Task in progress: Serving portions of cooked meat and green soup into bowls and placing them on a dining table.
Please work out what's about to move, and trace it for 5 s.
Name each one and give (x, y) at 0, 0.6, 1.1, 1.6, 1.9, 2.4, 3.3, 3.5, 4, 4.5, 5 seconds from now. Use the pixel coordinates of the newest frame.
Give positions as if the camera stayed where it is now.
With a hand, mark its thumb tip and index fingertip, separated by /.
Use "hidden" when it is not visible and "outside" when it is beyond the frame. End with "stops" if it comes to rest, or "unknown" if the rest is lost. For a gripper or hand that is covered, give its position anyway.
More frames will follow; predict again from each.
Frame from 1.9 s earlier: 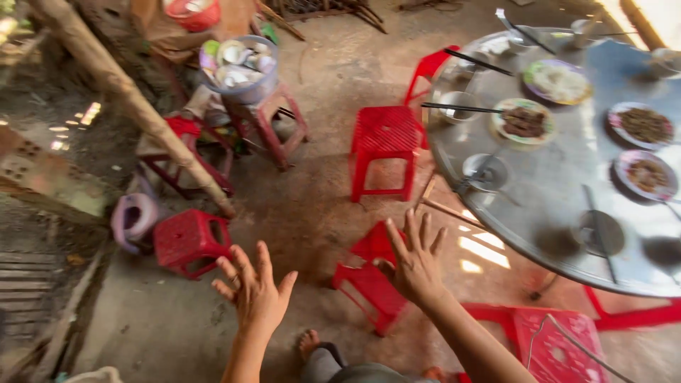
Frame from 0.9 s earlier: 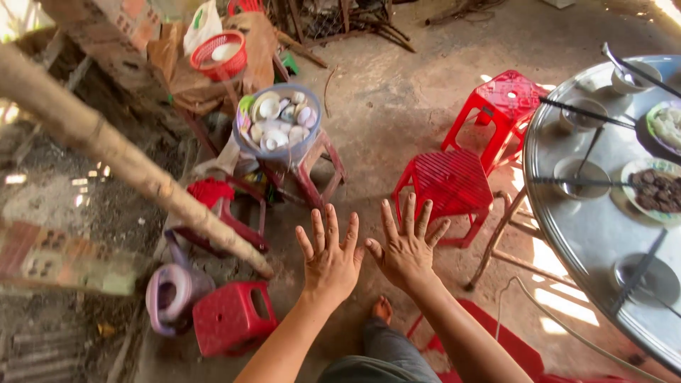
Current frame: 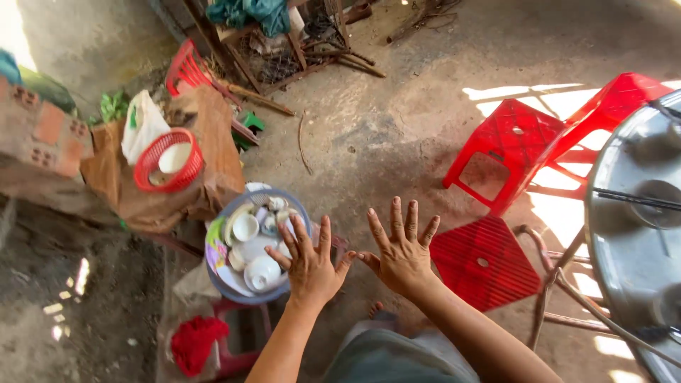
white ceramic bowl: (176, 157) (176, 157) (176, 157) (176, 157) (176, 157) (176, 157) (187, 162) (185, 159) (160, 146) (242, 167) (369, 157)
left hand: (353, 253)/(324, 217) (318, 168)/(288, 140) (316, 121)/(287, 107) (275, 135)/(252, 134) (245, 152)/(215, 153) (225, 162)/(197, 169) (242, 164)/(231, 180) (248, 163)/(238, 180) (261, 158)/(250, 174) (303, 167)/(307, 198) (385, 143)/(398, 179)
right hand: (358, 253)/(371, 210) (323, 172)/(325, 133) (323, 123)/(317, 94) (291, 135)/(289, 128) (254, 142)/(232, 126) (205, 159)/(204, 158) (197, 174)/(201, 178) (197, 169)/(200, 173) (183, 153)/(184, 153) (270, 153)/(265, 152) (360, 143)/(357, 143)

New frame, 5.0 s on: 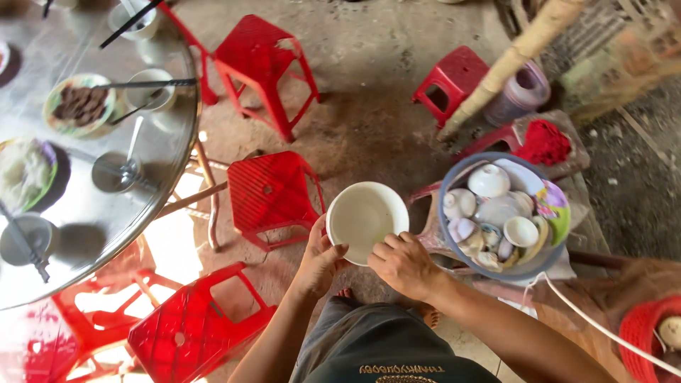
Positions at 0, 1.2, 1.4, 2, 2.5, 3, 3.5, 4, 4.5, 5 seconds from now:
white ceramic bowl: (367, 222) (262, 134) (270, 103) (229, 3) outside outside outside outside outside outside
left hand: (345, 242)/(334, 213) (259, 153)/(261, 162) (266, 120)/(274, 132) (231, 19)/(237, 38) outside outside outside outside outside outside
right hand: (376, 268)/(380, 266) (372, 47)/(377, 23) (363, 21)/outside outside outside outside outside outside outside outside

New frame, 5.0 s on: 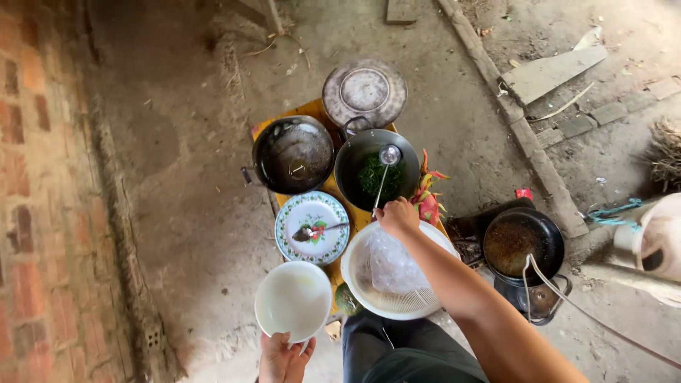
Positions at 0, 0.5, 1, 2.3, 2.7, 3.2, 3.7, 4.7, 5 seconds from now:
white ceramic bowl: (294, 301) (310, 258) (324, 237) (316, 252) (318, 247) (325, 225) (344, 201) (351, 194) (330, 199)
metal ladle: (384, 178) (385, 174) (392, 177) (379, 207) (380, 206) (398, 195) (411, 175) (387, 191) (376, 186)
left hand: (286, 334)/(275, 312) (297, 281)/(287, 263) (310, 259)/(297, 243) (303, 273)/(289, 258) (304, 268)/(289, 252) (311, 243)/(301, 228) (332, 214)/(319, 206) (332, 219)/(326, 197) (316, 221)/(310, 206)
right hand: (375, 210)/(386, 213) (379, 207)/(390, 207) (410, 208)/(412, 196) (399, 225)/(395, 218) (404, 218)/(400, 218) (428, 212)/(426, 218) (456, 196)/(445, 197) (427, 241)/(423, 219) (419, 230)/(415, 212)

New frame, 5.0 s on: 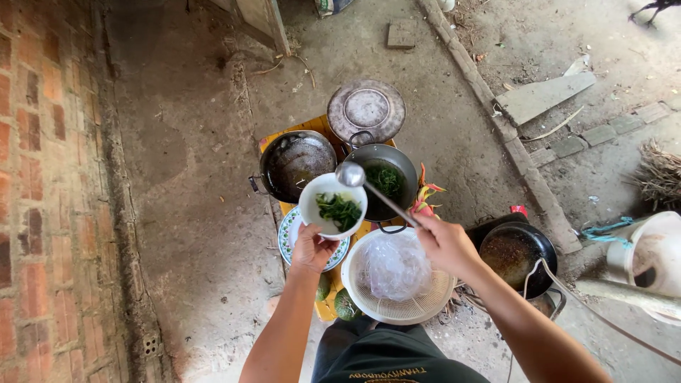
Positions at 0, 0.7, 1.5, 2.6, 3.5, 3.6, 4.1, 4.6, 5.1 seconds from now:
white ceramic bowl: (333, 206) (296, 263) (307, 261) (323, 224) (353, 188) (357, 182) (348, 191) (304, 236) (307, 243)
metal ladle: (377, 193) (384, 190) (386, 184) (388, 201) (410, 154) (402, 160) (383, 182) (406, 180) (374, 204)
left hand: (319, 226)/(313, 213) (285, 288)/(279, 273) (295, 286)/(288, 267) (310, 244)/(299, 227) (342, 201)/(330, 191) (344, 197)/(336, 185) (329, 214)/(321, 194) (292, 261)/(281, 238) (295, 267)/(284, 246)
right hand: (416, 234)/(412, 218) (396, 206)/(398, 207) (399, 202)/(401, 196) (416, 213)/(417, 219) (476, 169)/(461, 175) (467, 177)/(454, 180) (420, 221)/(415, 201) (414, 202)/(418, 194) (387, 210)/(384, 213)

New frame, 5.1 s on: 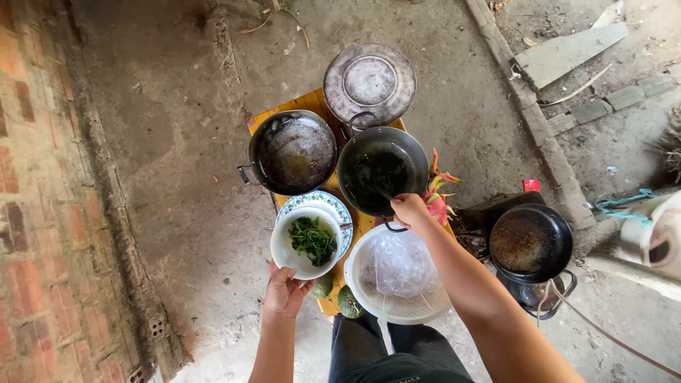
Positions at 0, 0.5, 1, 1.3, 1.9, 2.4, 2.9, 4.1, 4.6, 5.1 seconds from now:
white ceramic bowl: (306, 243) (314, 236) (327, 221) (335, 208) (355, 184) (370, 187) (318, 210) (303, 236) (328, 208) (354, 188)
metal ladle: (379, 193) (392, 181) (413, 164) (421, 163) (418, 177) (397, 198) (419, 175) (382, 205) (411, 175) (435, 157)
left hand: (293, 272)/(281, 246) (301, 263)/(292, 239) (311, 248)/(301, 224) (322, 231)/(310, 213) (341, 203)/(329, 186) (348, 219)/(340, 187) (306, 239)/(295, 219) (292, 263)/(280, 242) (314, 231)/(303, 212) (341, 206)/(329, 191)
right hand: (394, 200)/(390, 203) (416, 195)/(412, 200) (455, 181)/(444, 183) (471, 181)/(458, 183) (500, 202)/(475, 204) (443, 248)/(436, 221) (444, 207)/(444, 190) (406, 215)/(402, 219) (453, 192)/(445, 195) (514, 184)/(488, 187)

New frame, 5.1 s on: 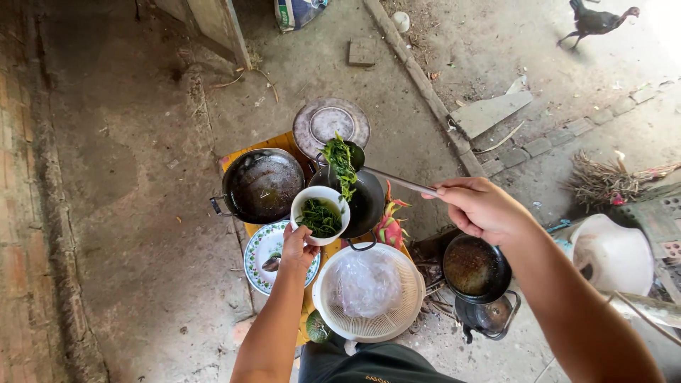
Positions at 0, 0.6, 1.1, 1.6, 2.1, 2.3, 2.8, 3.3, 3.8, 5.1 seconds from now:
white ceramic bowl: (320, 215) (326, 209) (320, 218) (317, 218) (314, 215) (310, 219) (280, 241) (268, 269) (274, 260) (270, 256)
metal ladle: (385, 176) (366, 213) (364, 226) (353, 212) (344, 219) (342, 222) (376, 212) (355, 215) (346, 223) (374, 202)
left hand: (309, 231)/(297, 219) (305, 232)/(299, 207) (299, 236)/(295, 220) (294, 244)/(289, 220) (296, 242)/(282, 218) (291, 246)/(281, 222) (264, 266)/(252, 244) (255, 297)/(244, 272) (263, 287)/(251, 264) (261, 283)/(250, 263)
right hand: (444, 193)/(427, 197) (410, 231)/(400, 226) (419, 265)/(409, 242) (398, 256)/(385, 224) (384, 262)/(378, 239) (386, 269)/(376, 243) (394, 226)/(394, 219) (373, 231)/(374, 226) (372, 232)/(369, 236) (386, 222)/(388, 216)

